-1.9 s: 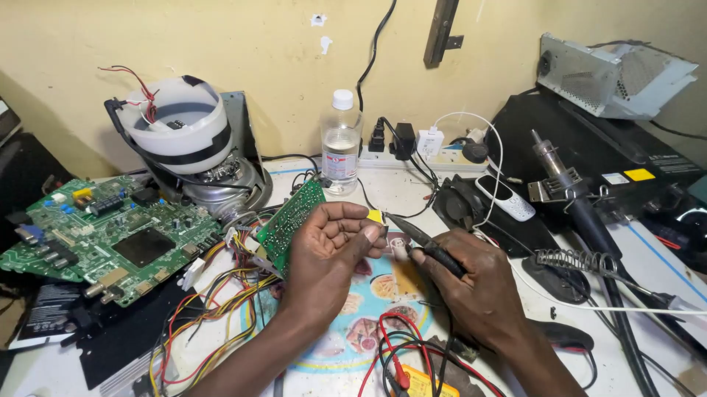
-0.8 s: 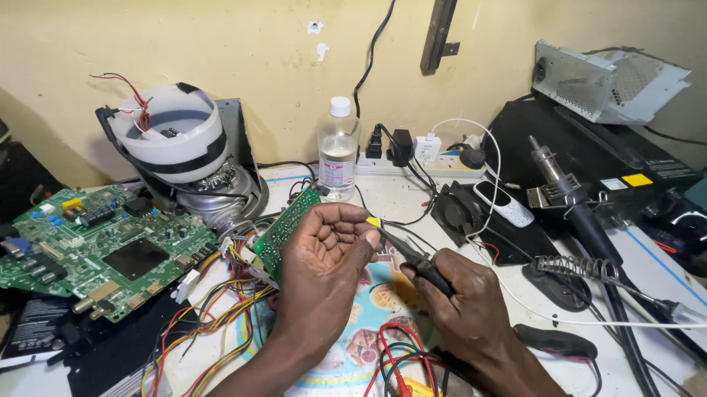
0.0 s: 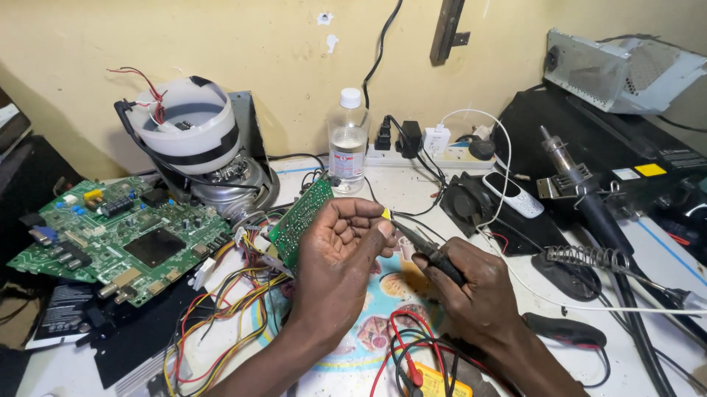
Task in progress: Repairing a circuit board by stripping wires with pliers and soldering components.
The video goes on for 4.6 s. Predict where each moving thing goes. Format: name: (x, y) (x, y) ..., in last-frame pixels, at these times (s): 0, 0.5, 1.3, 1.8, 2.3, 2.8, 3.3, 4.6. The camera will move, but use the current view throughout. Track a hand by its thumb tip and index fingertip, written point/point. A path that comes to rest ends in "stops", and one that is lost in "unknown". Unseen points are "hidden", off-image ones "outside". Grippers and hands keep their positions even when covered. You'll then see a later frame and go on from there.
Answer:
black-handled needle-nose pliers: (433, 255) (434, 253) (439, 254) (444, 258) (446, 245) (468, 231) (481, 226) (427, 248)
tiny component with thin wire leads: (391, 221) (393, 221) (401, 229) (402, 232) (397, 225) (417, 248) (424, 253) (387, 217)
left hand: (388, 224)/(379, 212) (394, 231)/(382, 208) (401, 234)/(378, 213) (403, 237)/(390, 215) (392, 227)/(398, 217) (409, 250)/(409, 234) (418, 260)/(418, 248) (381, 223)/(382, 219)
right hand: (421, 261)/(449, 283) (429, 263)/(435, 271) (437, 262)/(442, 267) (430, 262)/(455, 282) (429, 252)/(454, 273) (422, 257)/(465, 288) (422, 250)/(440, 258) (416, 257)/(434, 281)

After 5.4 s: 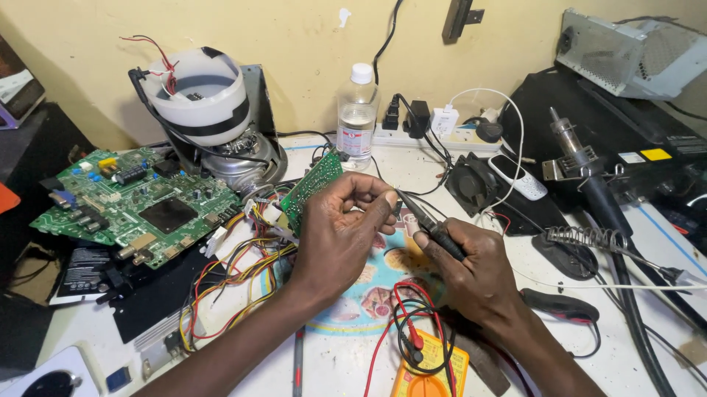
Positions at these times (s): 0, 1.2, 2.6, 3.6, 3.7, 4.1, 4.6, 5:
black-handled needle-nose pliers: (433, 228) (432, 231) (438, 228) (488, 191) (492, 190) (476, 194) (479, 186) (459, 167)
tiny component with thin wire leads: (395, 194) (398, 196) (404, 199) (420, 219) (421, 218) (415, 229) (427, 212) (410, 200)
left hand: (391, 204)/(392, 202) (397, 202)/(394, 209) (403, 205)/(402, 209) (411, 220)/(413, 210) (414, 224)/(415, 218) (406, 229)/(414, 226) (423, 213)/(422, 211) (404, 202)/(406, 195)
right hand: (424, 236)/(442, 261) (419, 242)/(454, 265) (426, 239)/(451, 262) (432, 226)/(480, 245) (433, 222)/(482, 242) (423, 231)/(468, 244) (429, 214)/(462, 231) (415, 202)/(445, 206)

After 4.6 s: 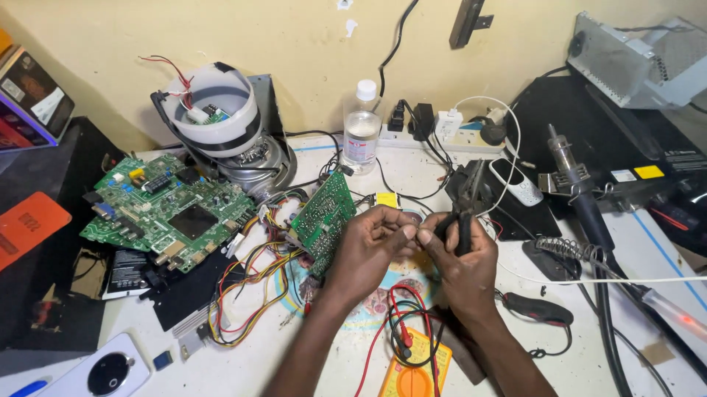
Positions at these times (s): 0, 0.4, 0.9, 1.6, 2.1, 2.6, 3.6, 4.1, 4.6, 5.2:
black-handled needle-nose pliers: (465, 208) (448, 189) (451, 194) (444, 208) (428, 225) (427, 230) (420, 238) (419, 234) (460, 200) (431, 227)
tiny component with thin wire leads: (418, 228) (404, 215) (406, 226) (392, 213) (388, 210) (388, 212) (392, 222) hidden hidden (389, 216)
left hand: (413, 229)/(414, 225) (399, 217)/(400, 210) (399, 230)/(401, 223) (387, 218)/(385, 207) (381, 215)/(382, 208) (387, 216)/(386, 211) (389, 219)/(388, 216) (382, 234)/(383, 233) (395, 274)/(401, 272) (382, 221)/(384, 211)
right hand: (419, 231)/(447, 248) (407, 218)/(434, 223) (407, 229)/(438, 233) (420, 208)/(428, 236) (422, 228)/(433, 244) (426, 228)/(438, 247) (417, 249)/(429, 251) (415, 244)/(429, 244) (448, 213)/(451, 225) (420, 235)/(434, 253)

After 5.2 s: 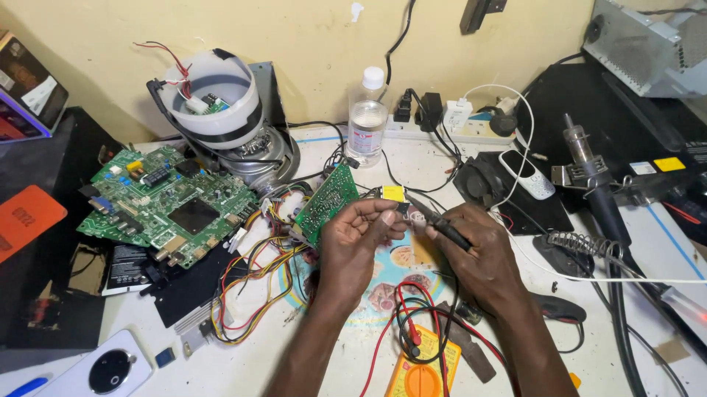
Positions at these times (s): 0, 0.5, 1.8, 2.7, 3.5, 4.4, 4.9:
black-handled needle-nose pliers: (440, 223) (432, 227) (439, 223) (435, 227) (428, 228) (447, 205) (451, 210)
right hand: (429, 230)/(443, 250) (432, 225)/(439, 250) (431, 223)/(439, 243) (432, 224)/(436, 239) (431, 230)/(443, 244) (437, 213)/(451, 242) (435, 213)/(444, 241)

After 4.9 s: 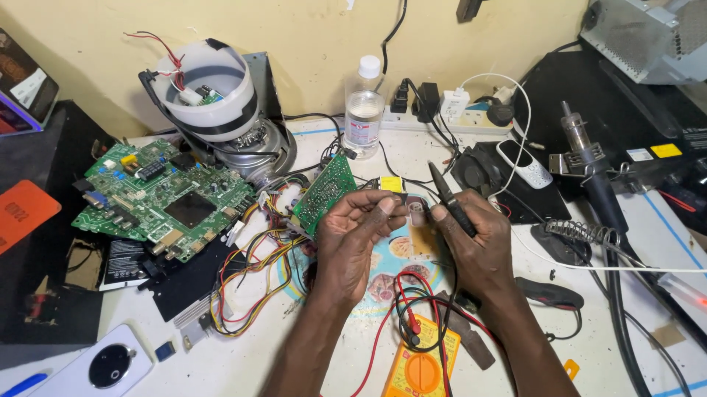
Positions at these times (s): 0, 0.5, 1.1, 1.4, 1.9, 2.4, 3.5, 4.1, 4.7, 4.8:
black-handled needle-nose pliers: (450, 201) (433, 218) (431, 220) (430, 220) (424, 220) (422, 220) (420, 221) (429, 216) (427, 225) (426, 226)
tiny component with thin wire leads: (397, 200) (391, 196) (391, 196) (391, 197) (389, 195) (387, 195) (383, 194) (376, 195) (391, 211) (391, 213)
left hand: (389, 205)/(388, 195) (382, 201)/(381, 196) (387, 202)/(374, 191) (387, 200)/(373, 187) (383, 199)/(369, 187) (382, 199)/(364, 185) (377, 198)/(360, 187) (370, 198)/(356, 189) (385, 205)/(371, 193) (387, 207)/(372, 195)
right hand: (433, 204)/(442, 232) (420, 218)/(435, 235) (420, 218)/(432, 235) (418, 218)/(428, 239) (416, 220)/(425, 244) (412, 223)/(423, 244) (411, 226)/(427, 248) (416, 221)/(433, 245) (429, 236)/(445, 240) (422, 240)/(443, 240)

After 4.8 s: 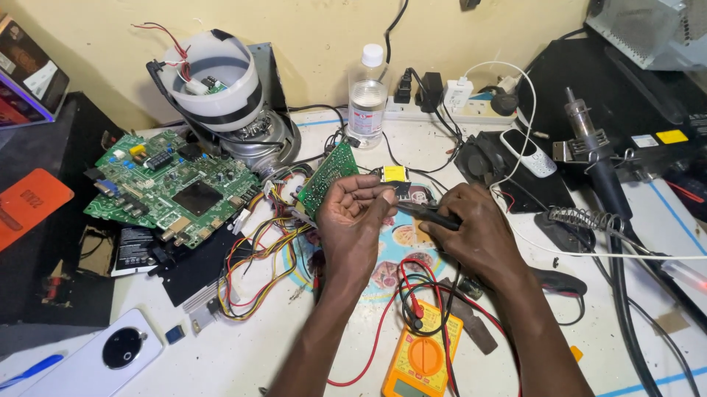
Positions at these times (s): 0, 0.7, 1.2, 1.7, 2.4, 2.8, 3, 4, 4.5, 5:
small green circuit board with wires: (327, 178) (327, 178) (327, 178) (327, 178) (329, 195) (334, 193) (339, 195) (329, 193) (330, 199) (330, 199)
tiny component with thin wire leads: (394, 200) (402, 201) (415, 210) (434, 194) hidden hidden hidden hidden hidden hidden
soldering iron with translucent handle: (673, 270) (673, 270) (673, 270) (673, 270) (673, 270) (673, 270) (673, 270) (666, 355) (663, 382) (663, 317)
left hand: (390, 194)/(375, 182) (396, 197)/(384, 182) (412, 211)/(403, 190) (368, 180)/(363, 173) (303, 205)/(298, 175) (316, 215)/(307, 176) (329, 215)/(315, 175) (308, 213)/(297, 175) (488, 346)/(479, 348) (440, 338)/(459, 320)
right hand: (425, 228)/(446, 228) (420, 215)/(429, 207) (418, 215)/(422, 202) (439, 199)/(445, 198) (410, 218)/(409, 210) (397, 233)/(393, 228) (415, 230)/(404, 227) unknown

